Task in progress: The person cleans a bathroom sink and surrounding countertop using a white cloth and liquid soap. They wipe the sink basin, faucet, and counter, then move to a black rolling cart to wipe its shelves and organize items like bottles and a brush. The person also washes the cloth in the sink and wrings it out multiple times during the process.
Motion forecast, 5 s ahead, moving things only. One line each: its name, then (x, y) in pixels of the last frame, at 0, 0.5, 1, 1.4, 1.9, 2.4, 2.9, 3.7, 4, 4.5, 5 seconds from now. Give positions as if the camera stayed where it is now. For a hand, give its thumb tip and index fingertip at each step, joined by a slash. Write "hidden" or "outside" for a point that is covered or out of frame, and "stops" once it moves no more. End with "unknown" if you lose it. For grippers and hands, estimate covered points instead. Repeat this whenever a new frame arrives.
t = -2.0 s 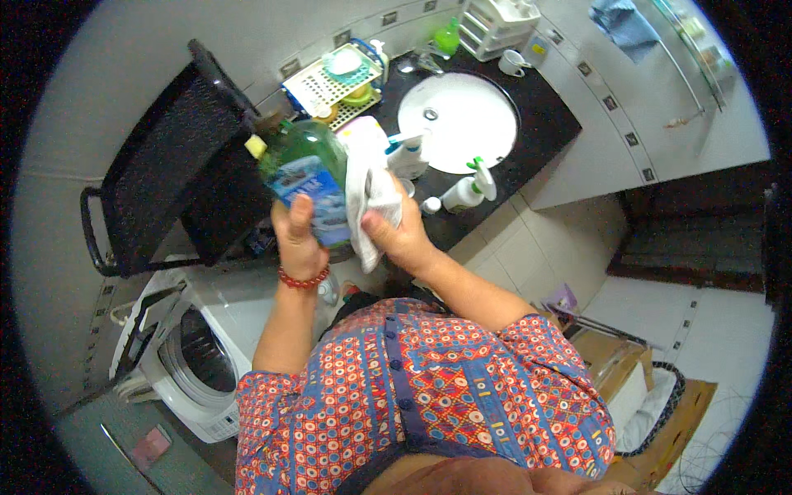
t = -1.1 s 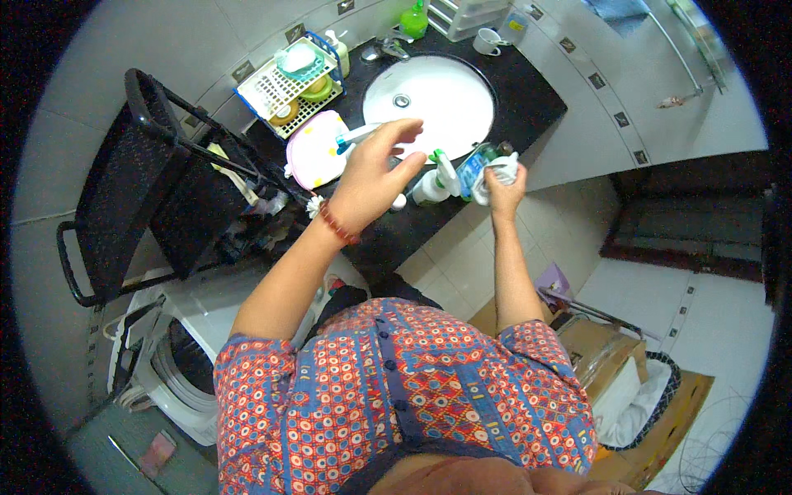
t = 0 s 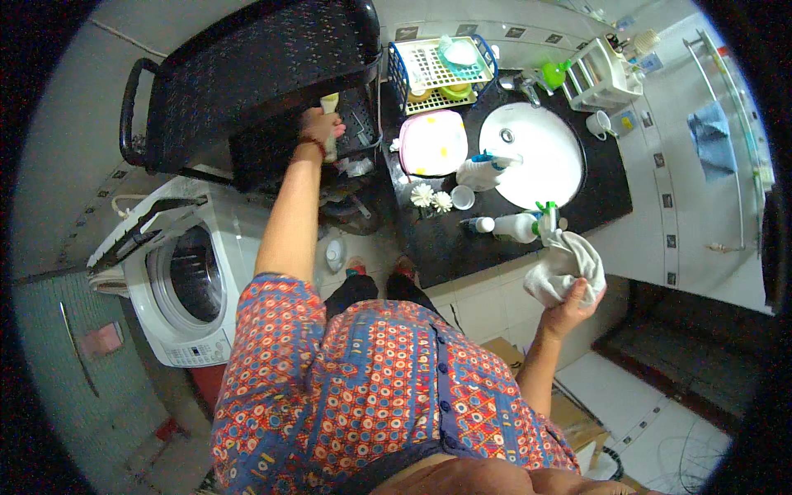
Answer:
white cloth: (564, 269) (516, 290) (498, 305) (476, 291) (482, 290) (499, 290) (506, 289) (514, 292) (472, 275) (312, 130) (305, 120)
yellow long-handled brush: (330, 124) (420, 258) (438, 245) stops
small gray razor-like tool: (359, 124) (359, 124) (359, 124) (368, 134) (352, 124) (356, 128) (355, 123) (454, 233) (451, 226) hidden hidden
left hand: (336, 118)/(334, 117) (410, 253)/(408, 253) (390, 217)/(389, 216) (366, 141)/(368, 128) (346, 131)/(348, 121) (349, 129)/(350, 122) (347, 129)/(344, 121) (440, 235)/(441, 233) (433, 244)/(438, 234) (243, 172)/(222, 163) (253, 170)/(242, 154)
right hand: (582, 276)/(591, 264) (529, 299)/(544, 289) (506, 313)/(527, 301) (480, 302)/(504, 286) (490, 297)/(510, 282) (504, 295)/(522, 281) (513, 292)/(528, 279) (525, 296)/(535, 280) (483, 282)/(482, 255) (331, 121)/(339, 90) (263, 118)/(271, 98)

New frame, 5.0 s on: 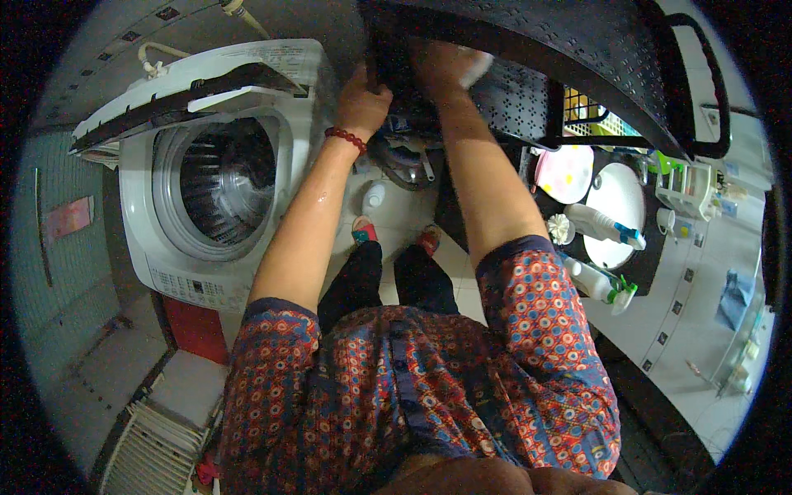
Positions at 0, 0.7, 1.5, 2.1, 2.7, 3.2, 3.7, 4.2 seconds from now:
white cloth: (471, 66) hidden hidden (524, 117) (442, 85) (536, 104) (526, 121) hidden
right hand: (424, 30)/(443, 16) (517, 89)/(523, 68) (412, 54)/(415, 26) (526, 85)/(535, 72) (408, 93)/(403, 84) (538, 57)/(557, 43) (523, 115)/(536, 97) (407, 37)/(419, 15)

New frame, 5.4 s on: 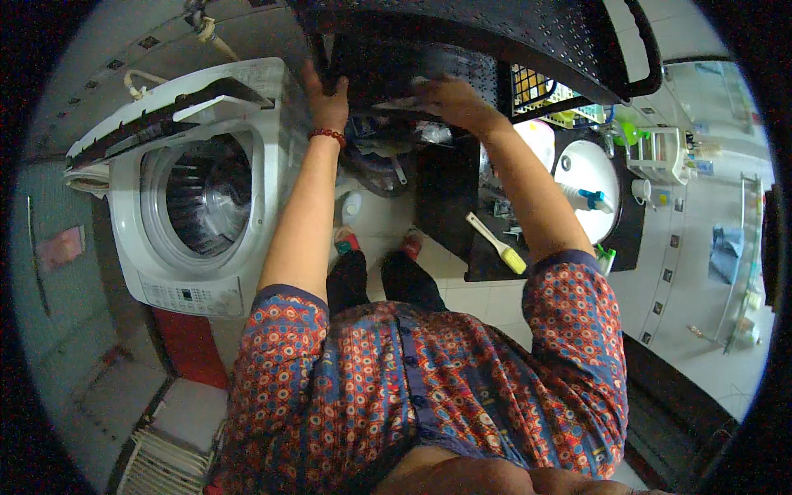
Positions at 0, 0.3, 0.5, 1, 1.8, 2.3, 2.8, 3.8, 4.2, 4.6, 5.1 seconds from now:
white cloth: (415, 94) (456, 67) (408, 63) (352, 73) hidden hidden (476, 85) (487, 135) (548, 256) (645, 329) (624, 301)
left hand: (346, 80)/(308, 67) (337, 88)/(318, 78) (344, 88)/(328, 68) (357, 90)/(335, 73) (342, 92)/(334, 80) (342, 93)/(334, 85) (332, 96)/(325, 90) (317, 85)/(315, 82) (314, 83)/(300, 78) (340, 123)/(326, 117) (619, 297)/(614, 291)
right hand: (424, 105)/(420, 94) (455, 87)/(470, 69) (399, 56)/(416, 33) (349, 72)/(357, 52) (353, 7)/outside (471, 36)/(490, 27) (483, 70)/(487, 53) (500, 149)/(500, 125) (569, 270)/(567, 241) (657, 340)/(660, 322) (635, 304)/(635, 292)

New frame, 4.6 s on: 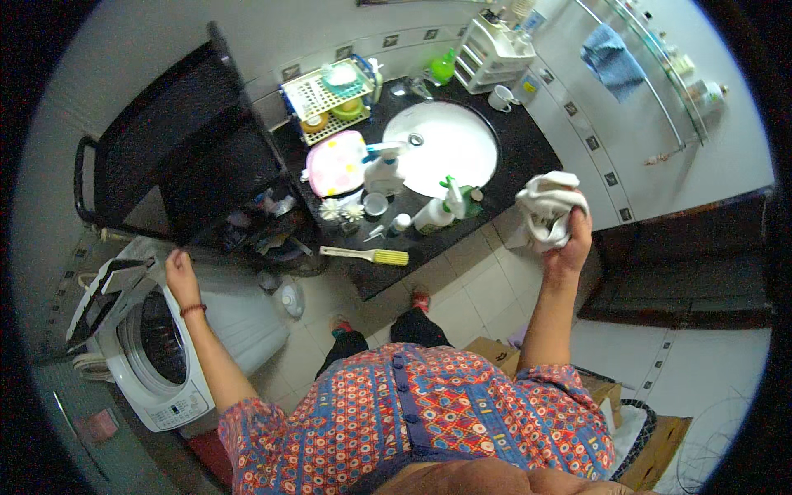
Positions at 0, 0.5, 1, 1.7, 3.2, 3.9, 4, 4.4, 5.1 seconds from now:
white cloth: (548, 210) (536, 204) (495, 140) (432, 149) (424, 141) (396, 145) (399, 152) (419, 151) (409, 144)
left hand: (187, 250)/(183, 251) (522, 206)/(521, 205) (467, 135)/(471, 138) (428, 125)/(426, 133) (413, 122)/(413, 123) (374, 152)/(379, 154) (377, 149)/(384, 159) (395, 135)/(399, 140) (390, 129)/(385, 133)
right hand: (574, 207)/(563, 186) (551, 196)/(542, 186) (521, 128)/(514, 125) (415, 90)/(412, 68) (421, 140)/(414, 135) (398, 120)/(396, 123) (400, 122)/(397, 127) (407, 125)/(411, 129) (408, 128)/(403, 125)

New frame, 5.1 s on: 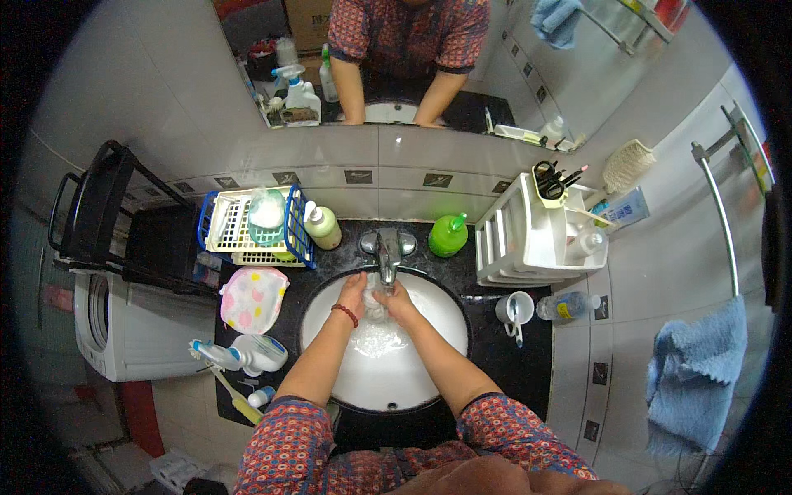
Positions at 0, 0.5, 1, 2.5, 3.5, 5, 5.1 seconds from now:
white cloth: (375, 304) (367, 300) (371, 301) (394, 316) (394, 349) (323, 434) (282, 449)
left hand: (362, 275)/(363, 273) (365, 283)/(382, 289) (354, 289)/(352, 294) (399, 335)/(396, 315) (399, 317)/(398, 309) (340, 485)/(289, 427) (309, 494)/(261, 436)
right hand: (381, 286)/(381, 278) (366, 299)/(373, 293) (382, 284)/(384, 281) (416, 312)/(391, 329) (381, 360)/(384, 352) (339, 456)/(338, 417) (314, 474)/(308, 437)

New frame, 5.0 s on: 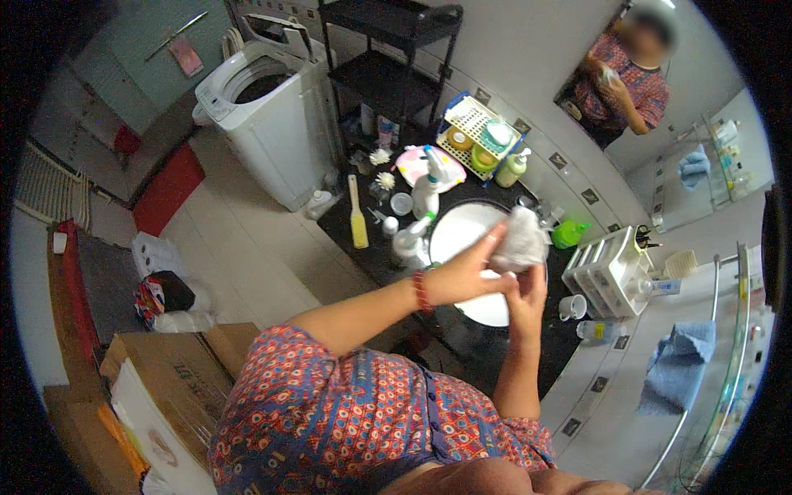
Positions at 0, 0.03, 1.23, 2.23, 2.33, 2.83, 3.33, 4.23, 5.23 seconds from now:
white cloth: (520, 240) (492, 230) (277, 108) (442, 56) (432, 46) (447, 57) (361, 5) (327, 17) (450, 28)
left hand: (506, 280)/(501, 223) (487, 270)/(481, 215) (282, 91)/(280, 90) (353, 24)/(365, 10) (355, 22)/(366, 10) (357, 14)/(364, 9) (352, 9)/(360, 7) outside/(355, 4) (346, 17)/(356, 3)
right hand: (500, 270)/(520, 244) (481, 269)/(504, 238) (286, 112)/(290, 113) (431, 47)/(444, 38) (425, 37)/(431, 41) (454, 44)/(463, 46) outside (343, 3)/(346, 6) (452, 25)/(469, 21)

